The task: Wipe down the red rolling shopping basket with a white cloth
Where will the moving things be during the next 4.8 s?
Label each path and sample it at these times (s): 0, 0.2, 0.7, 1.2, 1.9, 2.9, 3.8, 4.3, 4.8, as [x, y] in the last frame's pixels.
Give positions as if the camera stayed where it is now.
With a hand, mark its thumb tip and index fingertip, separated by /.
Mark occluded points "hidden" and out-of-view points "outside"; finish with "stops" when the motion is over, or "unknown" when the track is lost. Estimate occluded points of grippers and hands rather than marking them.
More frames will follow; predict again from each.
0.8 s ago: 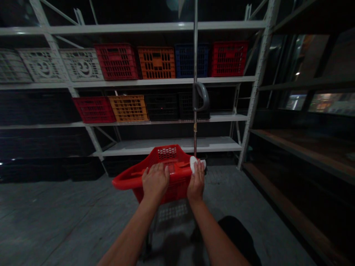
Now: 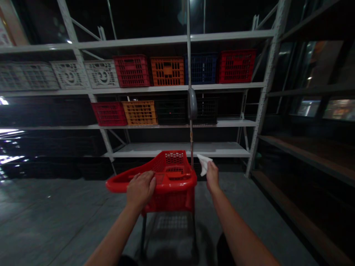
red shopping cart with pole: [168, 185] [168, 187] [168, 190] [176, 191] [183, 188] [189, 191] [182, 193] stops
white cloth: [204, 163] [191, 166] [185, 136] [183, 149] [172, 179] [167, 183] [157, 182] [156, 177] [158, 167]
left hand: [155, 178]/[155, 173] [151, 180]/[152, 175] [148, 177]/[153, 172] [178, 190]/[177, 182] [167, 185]/[165, 193] [156, 183]/[153, 187] [139, 189]/[137, 195] stops
right hand: [207, 162]/[200, 161] [194, 162]/[189, 161] [183, 132]/[188, 130] [179, 141]/[185, 139] [178, 181]/[174, 173] [168, 185]/[161, 185] [160, 186]/[150, 185] [159, 182]/[151, 180] [156, 166]/[154, 168]

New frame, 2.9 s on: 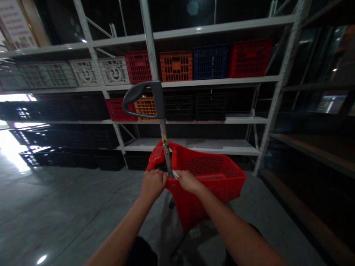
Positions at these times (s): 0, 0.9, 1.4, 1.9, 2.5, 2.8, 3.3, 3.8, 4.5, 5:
red shopping cart with pole: [197, 183] [189, 184] [184, 183] [185, 184] [193, 187] [196, 185] [196, 184] [198, 181] stops
white cloth: [176, 174] [166, 173] [165, 169] [167, 159] [197, 186] [179, 182] [230, 180] [198, 179] [240, 182] [181, 177]
left hand: [166, 173]/[163, 178] [151, 178]/[149, 184] [148, 181]/[147, 186] [150, 180]/[148, 186] [151, 176]/[149, 182] [155, 175]/[152, 180] [157, 172]/[153, 178] [160, 169]/[157, 175] [156, 166]/[152, 171] [157, 166]/[153, 172]
right hand: [177, 176]/[171, 176] [169, 177]/[160, 176] [168, 174]/[161, 171] [165, 158]/[163, 161] [203, 199]/[193, 184] [181, 194]/[174, 179] [233, 190]/[225, 177] [198, 189]/[193, 175] [241, 191]/[236, 178] [181, 188]/[176, 173]

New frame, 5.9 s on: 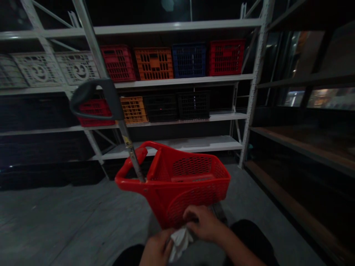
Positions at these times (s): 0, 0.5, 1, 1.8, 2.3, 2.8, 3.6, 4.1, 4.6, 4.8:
white cloth: [180, 243] [201, 258] [206, 263] [191, 231] [213, 235] [187, 198] [159, 180] [161, 177] [212, 181] [209, 179]
left hand: [173, 239]/[180, 236] [190, 261]/[196, 254] outside/[198, 265] [193, 231]/[191, 216] unknown
right hand: [190, 226]/[184, 220] [181, 171]/[184, 175] [180, 175]/[182, 177] unknown

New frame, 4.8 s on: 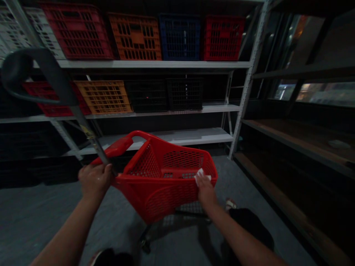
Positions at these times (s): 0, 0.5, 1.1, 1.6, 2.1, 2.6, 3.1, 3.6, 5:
red shopping cart with pole: [166, 180] [163, 180] [157, 172] [152, 176] [152, 175] [152, 176] [151, 177] [150, 179] [148, 190]
white cloth: [201, 177] [159, 179] [193, 189] [192, 176] [185, 188] [177, 216] [175, 209] [175, 210] [172, 177]
left hand: [111, 165]/[108, 172] [112, 165]/[103, 173] [170, 182]/[166, 176] [159, 188]/[160, 195] [160, 189]/[160, 196] [160, 195]/[161, 200] [159, 198]/[159, 203] [156, 201]/[156, 207] [171, 218]/[165, 228]
right hand: [201, 186]/[194, 176] [161, 187]/[155, 178] [196, 200]/[188, 190] [195, 186]/[187, 179] [191, 196]/[184, 186] [184, 229]/[174, 222] [181, 226]/[171, 220] [182, 222]/[172, 216] [177, 186]/[170, 179]

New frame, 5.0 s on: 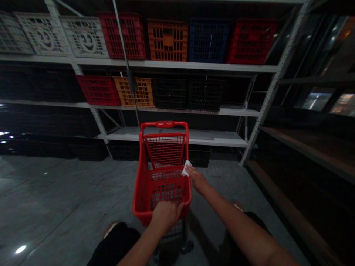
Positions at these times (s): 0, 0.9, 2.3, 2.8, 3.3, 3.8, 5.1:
red shopping cart with pole: [164, 176] [168, 172] [164, 168] [161, 170] [163, 172] [164, 166] [164, 172]
white cloth: [186, 168] [187, 184] [172, 186] [183, 162] [191, 153] [183, 160] [222, 144]
left hand: [183, 202]/[176, 210] [178, 200]/[171, 207] [169, 198]/[165, 202] [162, 202]/[158, 205] [147, 206]/[144, 211] [170, 174]/[166, 175] [169, 180]/[166, 180]
right hand: [190, 177]/[184, 169] [188, 199]/[184, 187] [174, 204]/[167, 192] [183, 172]/[178, 164] [195, 162]/[188, 155] [187, 170]/[181, 161] [208, 155]/[219, 150]

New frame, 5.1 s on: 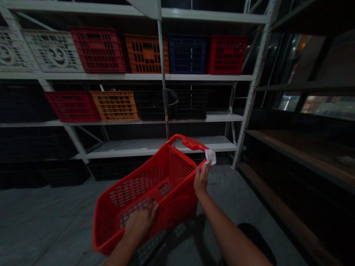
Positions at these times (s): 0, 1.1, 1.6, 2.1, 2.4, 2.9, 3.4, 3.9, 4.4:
red shopping cart with pole: [151, 197] [147, 200] [145, 199] [143, 193] [140, 190] [138, 188] [143, 189] [146, 188] [147, 188]
white cloth: [210, 157] [201, 152] [197, 157] [201, 161] [198, 155] [192, 164] [186, 152] [182, 157] [176, 162]
left hand: [156, 207]/[153, 206] [142, 214]/[138, 219] [139, 212]/[135, 219] [129, 202]/[130, 202] [145, 187]/[147, 184] [184, 175]/[180, 181] [174, 189]/[172, 196] [179, 198]/[174, 198] [176, 195]/[169, 198]
right hand: [198, 171]/[208, 163] [203, 161]/[203, 163] [200, 156]/[199, 159] [207, 164]/[202, 162] [204, 157]/[199, 154] [196, 169]/[194, 161] [190, 156]/[186, 154] [185, 160]/[181, 157] [175, 158]/[175, 154]

